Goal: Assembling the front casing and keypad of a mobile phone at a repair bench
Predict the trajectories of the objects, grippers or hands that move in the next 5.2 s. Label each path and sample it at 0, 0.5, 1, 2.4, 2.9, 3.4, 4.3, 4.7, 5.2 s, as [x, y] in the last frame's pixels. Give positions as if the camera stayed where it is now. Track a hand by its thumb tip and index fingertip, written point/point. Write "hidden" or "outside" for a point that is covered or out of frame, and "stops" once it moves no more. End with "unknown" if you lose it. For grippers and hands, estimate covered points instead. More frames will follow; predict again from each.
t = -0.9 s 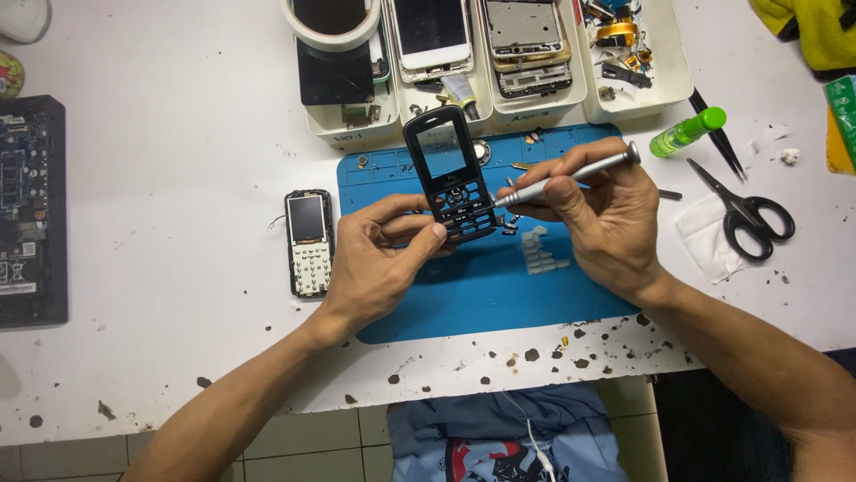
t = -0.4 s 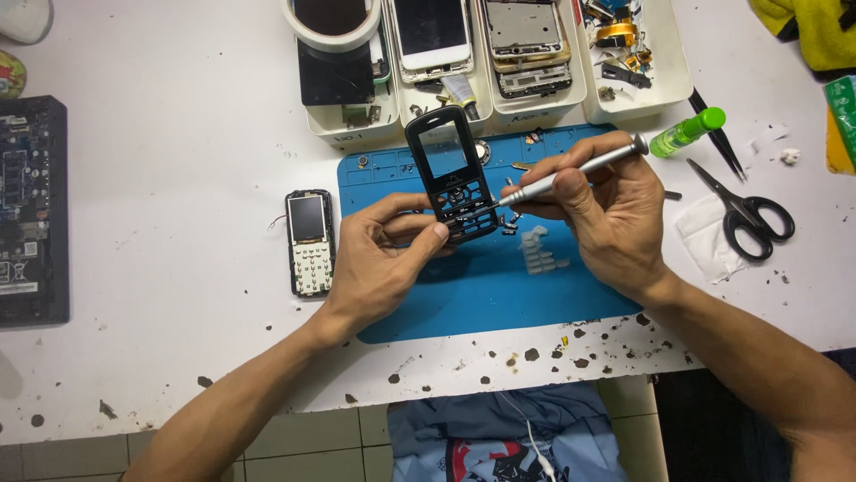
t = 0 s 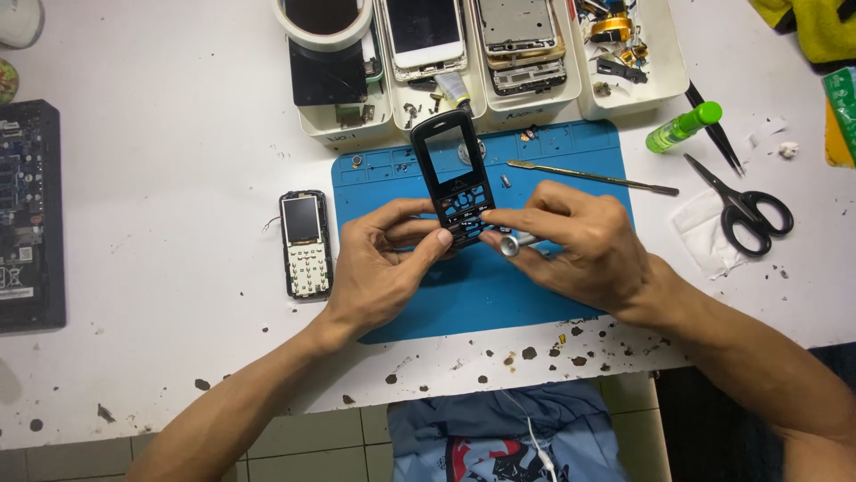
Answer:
black phone front casing: [455, 181] [459, 180] [469, 185] [465, 204] [461, 203] [470, 191] [461, 199] [454, 203] [386, 149]
silver precision screwdriver: [527, 240] [518, 256] [512, 269] [551, 233] [551, 231] [564, 221] [561, 229] [555, 228] [567, 182]
left hand: [451, 237]/[449, 205] [452, 236]/[455, 204] [457, 239]/[461, 205] [452, 239]/[457, 218] [452, 241]/[455, 220] [455, 240]/[464, 211] [445, 244]/[461, 220] [447, 247]/[452, 222] [396, 198]/[398, 173]
right hand: [488, 240]/[484, 214] [484, 231]/[480, 226] [494, 229]/[481, 231] [488, 232]/[485, 230] [487, 230]/[484, 228] [500, 222]/[494, 221] [491, 227]/[485, 226] [489, 233]/[482, 222] [567, 189]/[548, 166]

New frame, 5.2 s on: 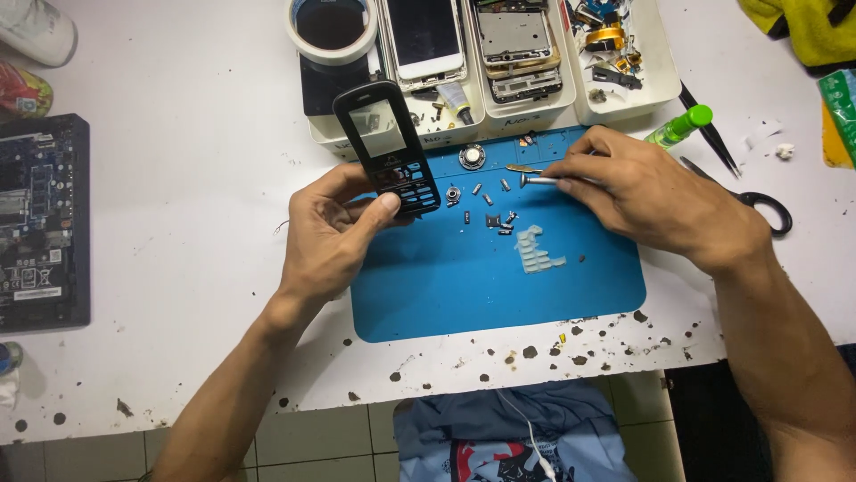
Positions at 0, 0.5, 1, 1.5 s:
black phone front casing: [388, 154] [397, 158] [433, 180] [459, 206]
silver precision screwdriver: [551, 179] [552, 195] [573, 212] [573, 212]
left hand: [397, 200]/[399, 177] [400, 204]/[400, 181] [432, 224]/[428, 219] [455, 244]/[460, 230]
right hand: [563, 191]/[545, 170] [560, 208]/[547, 184] [540, 224]/[536, 176] [483, 239]/[488, 246]

